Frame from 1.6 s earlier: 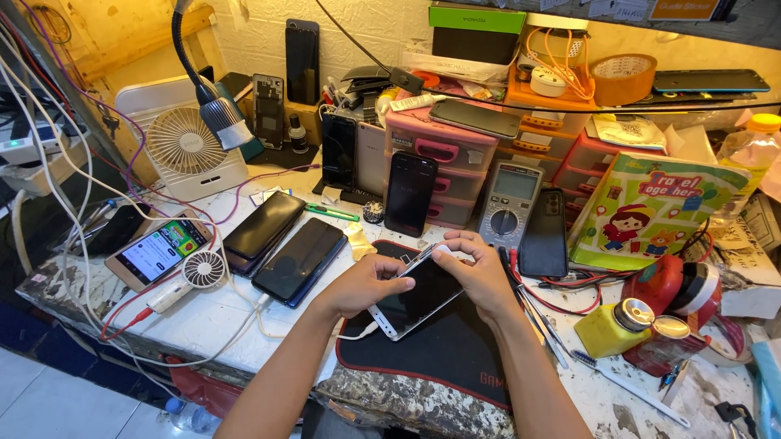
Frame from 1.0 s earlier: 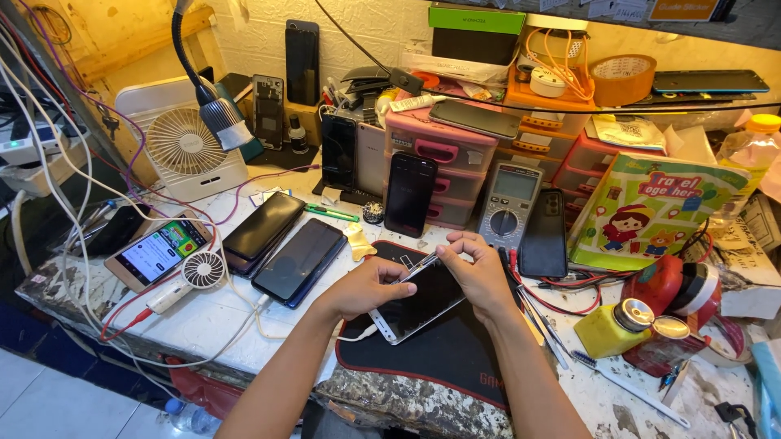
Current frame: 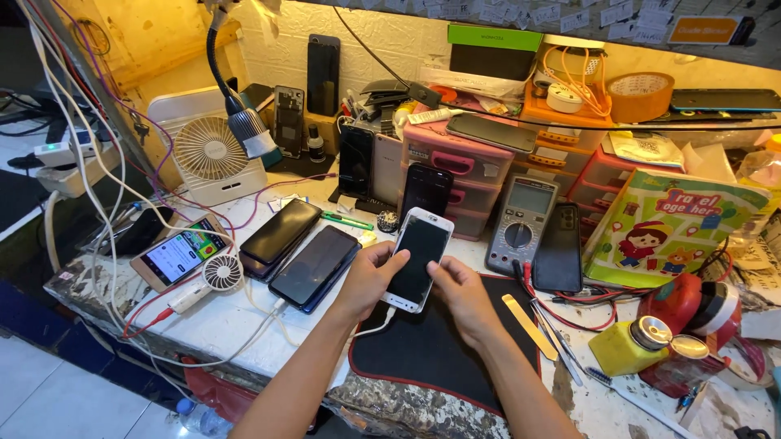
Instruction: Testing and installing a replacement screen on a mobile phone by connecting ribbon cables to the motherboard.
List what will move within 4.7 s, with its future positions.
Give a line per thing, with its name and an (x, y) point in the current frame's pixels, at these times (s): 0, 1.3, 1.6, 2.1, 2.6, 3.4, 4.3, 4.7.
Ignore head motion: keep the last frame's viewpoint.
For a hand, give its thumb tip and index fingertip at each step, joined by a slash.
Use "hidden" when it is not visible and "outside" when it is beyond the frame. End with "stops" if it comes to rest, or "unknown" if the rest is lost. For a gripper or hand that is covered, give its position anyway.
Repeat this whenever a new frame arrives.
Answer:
left hand: (408, 252)/(413, 262) (397, 247)/(401, 243) (397, 247)/(401, 244) (397, 248)/(400, 246) (393, 246)/(395, 242) (396, 257)/(395, 255) (397, 256)/(396, 254) (400, 253)/(400, 252)
right hand: (426, 262)/(420, 263) (426, 270)/(423, 274) (426, 271)/(421, 274) (426, 271)/(421, 272) (420, 268)/(415, 276) (417, 274)/(415, 283) (418, 275)/(414, 285) (423, 270)/(417, 269)

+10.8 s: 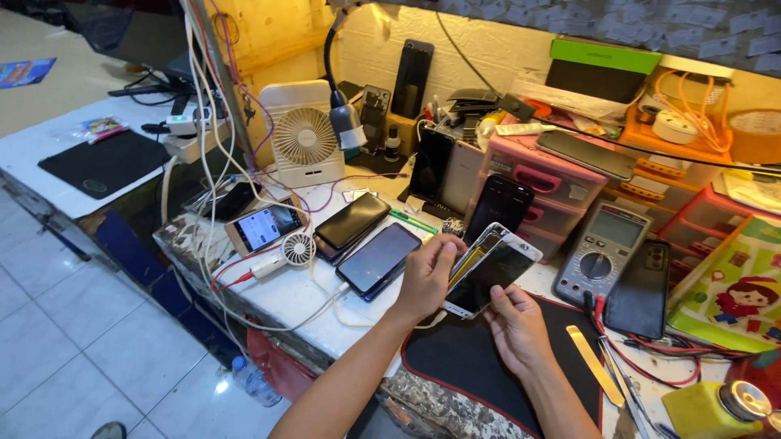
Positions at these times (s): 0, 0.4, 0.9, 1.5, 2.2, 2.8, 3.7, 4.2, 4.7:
dark smartphone with lit gray screen: (378, 256) (386, 251) (385, 251) (362, 202) (360, 194) stops
left hand: (452, 245)/(464, 252) (393, 277)/(366, 227) (390, 279)/(365, 225) (372, 235)/(327, 193) (370, 230)/(325, 189) (373, 232)/(329, 188) stops

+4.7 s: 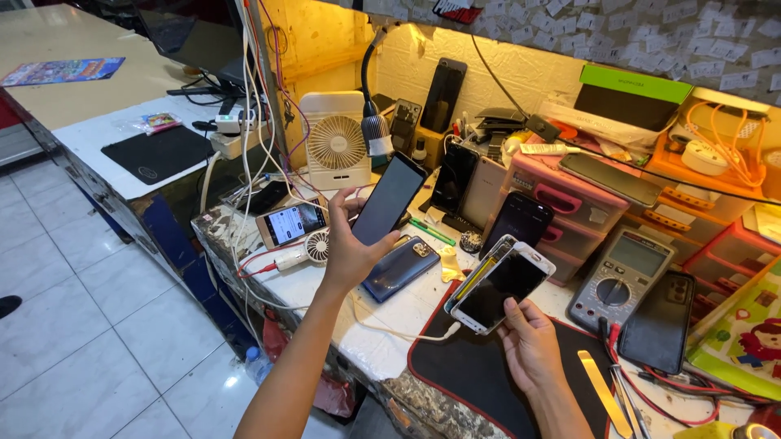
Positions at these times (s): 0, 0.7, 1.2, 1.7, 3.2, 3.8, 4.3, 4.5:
white phone with loose replacement screen: (500, 287) (502, 288) (503, 289) (501, 290) (499, 273) (509, 306) (518, 304) (515, 298)
dark smartphone with lit gray screen: (388, 200) (381, 197) (389, 227) (400, 259) (392, 259) stops
left hand: (395, 232)/(357, 190) (395, 224)/(350, 189) (396, 255)/(369, 209) (406, 280)/(392, 233) (490, 258)/(504, 253) (503, 288)/(514, 291) (508, 287)/(523, 291) (504, 282)/(518, 285)
right hand: (508, 302)/(506, 310) (511, 302)/(509, 311) (513, 304)/(510, 314) (511, 306)/(503, 308) (563, 291)/(550, 293) (540, 306)/(537, 315) (541, 302)/(550, 318) (546, 293)/(540, 315)

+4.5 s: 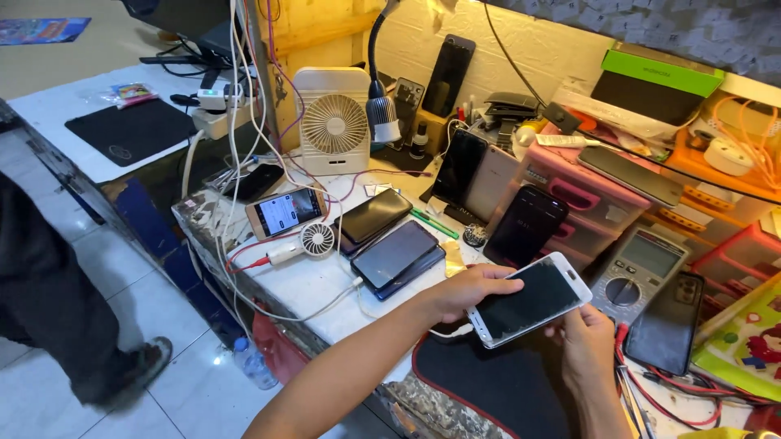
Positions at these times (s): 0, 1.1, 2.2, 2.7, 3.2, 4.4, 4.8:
white phone with loose replacement screen: (528, 300) (510, 258) (522, 299) (529, 341) (528, 343) (512, 279) (523, 287)
left hand: (520, 284)/(532, 286) (493, 237)/(509, 246) (513, 271)/(530, 281) (527, 314)/(534, 332) (530, 317)/(534, 336) (503, 258)/(514, 270) (513, 270)/(505, 294)
right hand: (560, 294)/(553, 317) (553, 308)/(543, 303) (572, 298)/(549, 305) (554, 314)/(544, 320) (540, 321)/(541, 328) (545, 298)/(553, 287) (522, 293)/(513, 287)

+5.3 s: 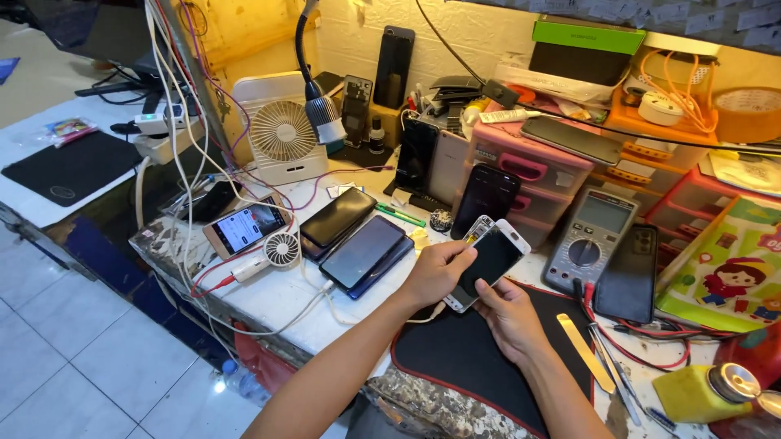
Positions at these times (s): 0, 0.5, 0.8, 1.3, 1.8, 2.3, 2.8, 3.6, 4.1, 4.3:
white phone with loose replacement screen: (483, 265) (485, 265) (485, 268) (485, 274) (486, 278) (479, 284) (478, 276) (470, 280) stops
left hand: (468, 247)/(472, 268) (460, 237)/(470, 253) (463, 237)/(474, 244) (460, 232)/(478, 228) (471, 244)/(491, 258) (478, 254)/(492, 235) (463, 247)/(474, 239) (449, 255)/(457, 245) stops
right hand: (475, 280)/(470, 270) (480, 284)/(472, 272) (487, 287)/(474, 271) (487, 292)/(472, 276) (493, 297)/(475, 275) (485, 299)/(464, 277) (480, 292)/(468, 282) (471, 293)/(464, 289) stops

